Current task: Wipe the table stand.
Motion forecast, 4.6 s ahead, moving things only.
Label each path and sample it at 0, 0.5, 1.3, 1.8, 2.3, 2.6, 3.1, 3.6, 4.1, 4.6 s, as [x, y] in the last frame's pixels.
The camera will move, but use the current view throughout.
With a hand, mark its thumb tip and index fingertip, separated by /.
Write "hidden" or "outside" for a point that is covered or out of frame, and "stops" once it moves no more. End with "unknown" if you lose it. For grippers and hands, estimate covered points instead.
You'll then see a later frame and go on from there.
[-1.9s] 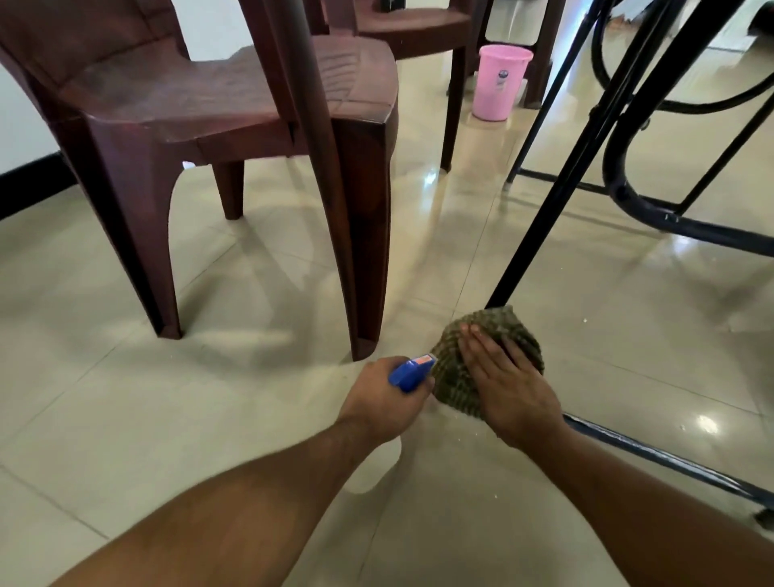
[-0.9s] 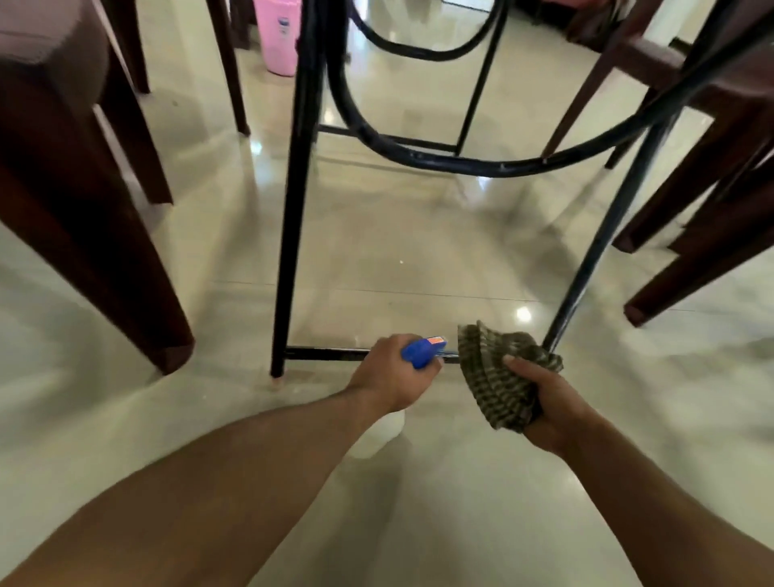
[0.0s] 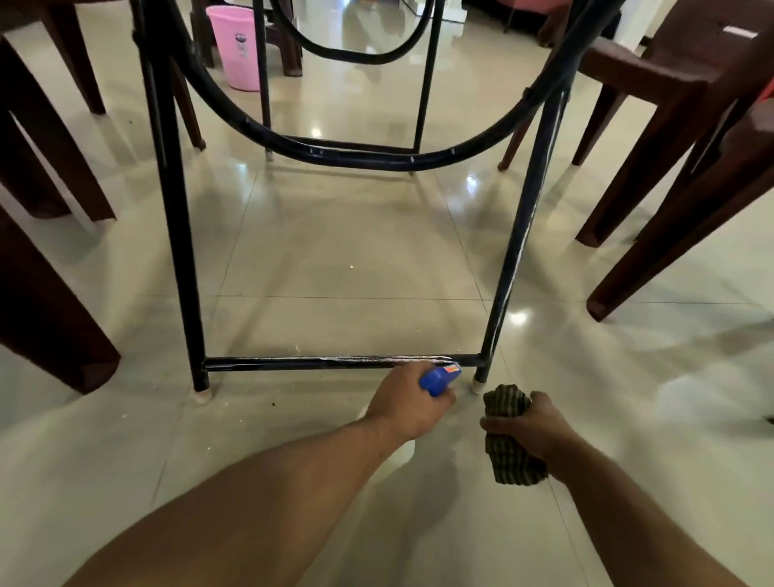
white spray bottle with blue nozzle: [437, 380] [437, 372] [401, 379] [352, 374] [322, 377] [290, 378] [275, 382] [239, 371] [192, 374] [217, 362]
green checked cloth: [510, 436] [465, 341] [459, 352] [452, 348] [402, 362] [394, 353] [375, 349] [302, 373] [275, 367] [309, 372]
left hand: [452, 389]/[437, 396] [454, 372]/[443, 377] [411, 378]/[395, 395] [368, 374]/[349, 389] [339, 379]/[323, 395] [299, 380]/[283, 398] [289, 381]/[274, 396] [257, 368]/[253, 374] [212, 370]/[206, 381] [240, 361]/[230, 373]
right hand: [480, 429]/[511, 413] [480, 362]/[481, 339] [474, 378]/[454, 338] [459, 390]/[438, 348] [404, 383]/[415, 340] [395, 381]/[406, 339] [371, 373]/[382, 340] [318, 394]/[312, 341] [279, 389]/[292, 337] [343, 400]/[325, 355]

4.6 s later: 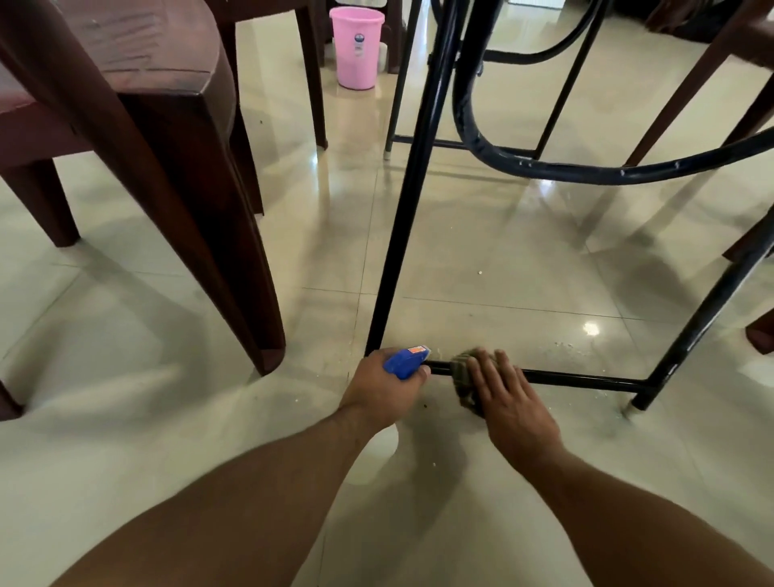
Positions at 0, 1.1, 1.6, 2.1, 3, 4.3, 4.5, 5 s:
white spray bottle with blue nozzle: [405, 363] [649, 401] [657, 397] [664, 388] [707, 305] [719, 263] [731, 263] [757, 249]
green checked cloth: [467, 379] [739, 460] [670, 390] [677, 390] [735, 320] outside [745, 299] outside
left hand: [425, 364]/[419, 375] [684, 414]/[659, 419] [684, 400]/[671, 409] [687, 393]/[675, 406] [752, 306]/[728, 313] [766, 263]/[753, 284] outside/[741, 283] outside
right hand: [504, 412]/[484, 364] [763, 471]/[732, 468] [649, 402]/[642, 390] [681, 402]/[663, 395] [694, 326]/[693, 327] [729, 292]/[732, 293] [710, 314]/[717, 298] outside

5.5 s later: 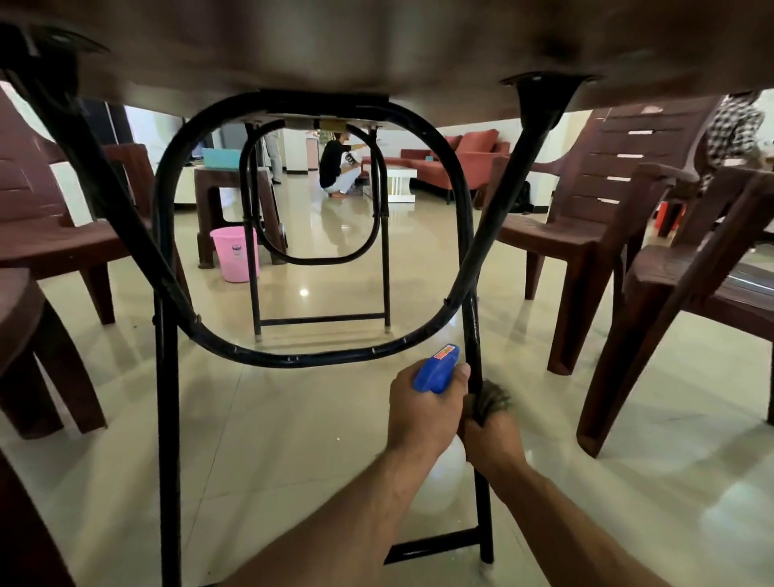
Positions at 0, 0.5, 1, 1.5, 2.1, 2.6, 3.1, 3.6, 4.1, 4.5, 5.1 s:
white spray bottle with blue nozzle: [435, 372] [432, 371] [396, 382] [400, 379] [403, 389] [418, 411] [402, 453] [355, 444] [389, 504] outside hidden
green checked cloth: [486, 402] [480, 392] [459, 346] [459, 297] [459, 318] [470, 443] [482, 574] [425, 546] [491, 540] outside hidden
left hand: [464, 361]/[454, 389] [457, 362]/[451, 386] [421, 370]/[414, 390] [428, 370]/[424, 382] [427, 380]/[424, 392] [440, 404]/[431, 427] [425, 446]/[412, 467] [379, 438]/[371, 450] [415, 515]/[396, 538] outside unknown
right hand: [466, 409]/[463, 406] [464, 399]/[463, 400] [448, 369]/[486, 316] [459, 299]/[472, 265] [442, 330]/[463, 297] [467, 430]/[461, 438] [482, 571]/[496, 567] [425, 581]/[442, 527] [497, 567]/[510, 498] outside unknown

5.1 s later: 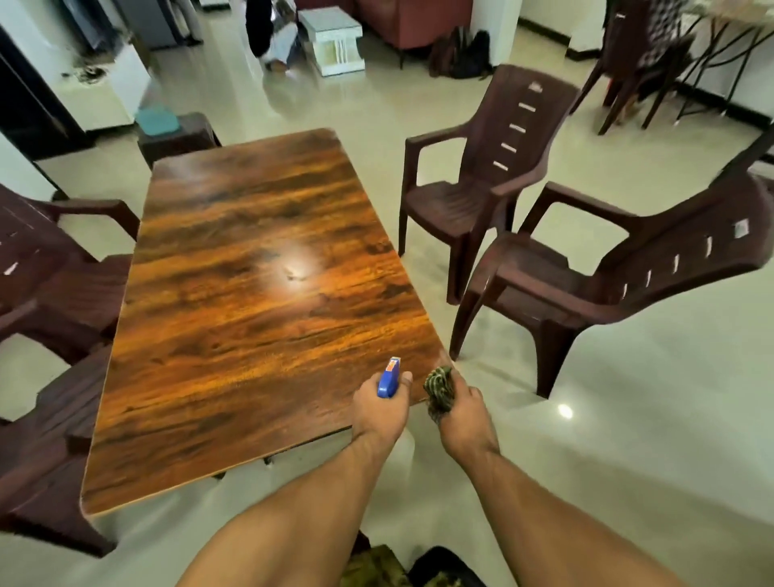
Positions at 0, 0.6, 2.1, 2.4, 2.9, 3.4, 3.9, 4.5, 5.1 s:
white spray bottle with blue nozzle: [388, 380] [386, 299] [304, 165] [288, 143] [279, 111] [260, 102] [252, 115] [277, 100] [296, 146]
green checked cloth: [439, 390] [433, 368] [341, 196] [343, 196] [316, 140] [292, 133] [274, 137] [280, 129] [279, 162]
left hand: [407, 373]/[396, 397] [402, 291]/[397, 309] [307, 154]/[314, 166] [287, 132]/[297, 148] [281, 106]/[287, 113] [257, 100]/[267, 99] [246, 114]/[253, 111] [270, 102]/[273, 96] [287, 144]/[289, 147]
right hand: [440, 409]/[450, 367] [437, 383]/[435, 357] [347, 193]/[329, 193] [349, 191]/[329, 197] [323, 140]/[307, 138] [300, 131]/[284, 134] [277, 133]/[268, 140] [275, 124]/[279, 131] [273, 156]/[278, 166]

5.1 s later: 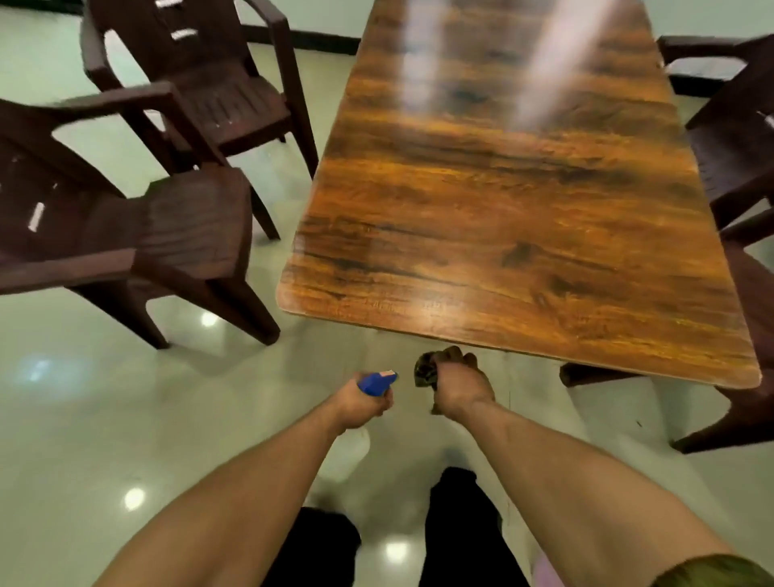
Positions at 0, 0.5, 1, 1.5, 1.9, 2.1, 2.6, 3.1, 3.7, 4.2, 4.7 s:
white spray bottle with blue nozzle: [375, 385] [370, 325] [373, 286] [381, 273] [364, 285] [363, 292] [365, 313] [369, 336] [364, 341] [372, 335] [412, 341]
green checked cloth: [428, 370] [410, 338] [409, 291] [410, 261] [395, 257] [389, 251] [383, 277] [382, 304] [380, 303] [409, 325] [433, 332]
left hand: [393, 404]/[390, 402] [378, 332]/[377, 329] [384, 291]/[383, 294] [392, 271]/[390, 277] [375, 284]/[373, 284] [373, 293]/[372, 293] [376, 314]/[374, 316] [378, 334]/[376, 334] [373, 338]/[369, 339] [381, 332]/[379, 335] [420, 342]/[416, 343]
right hand: [437, 406]/[433, 364] [414, 351]/[411, 332] [413, 286]/[418, 282] [412, 272]/[410, 258] [399, 267]/[394, 253] [391, 262]/[390, 247] [383, 285]/[376, 272] [392, 312]/[379, 305] [387, 315]/[378, 302] [415, 331]/[412, 321] [443, 348]/[429, 332]

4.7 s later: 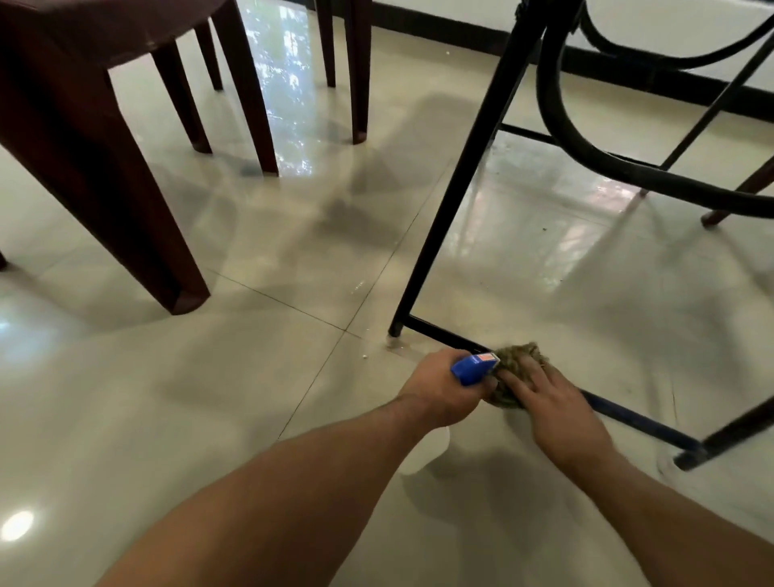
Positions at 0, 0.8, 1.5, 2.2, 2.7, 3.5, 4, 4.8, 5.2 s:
white spray bottle with blue nozzle: [473, 369] [571, 407] [706, 410] [763, 349] outside outside outside outside [713, 335]
green checked cloth: [516, 370] [627, 427] [756, 443] outside outside outside outside outside outside
left hand: [494, 379]/[485, 377] [601, 422]/[583, 417] [745, 429]/[726, 426] outside outside outside outside outside [771, 348]/[733, 349]
right hand: [537, 415]/[506, 370] [647, 462]/[625, 428] [694, 420]/[727, 431] outside outside outside outside outside outside

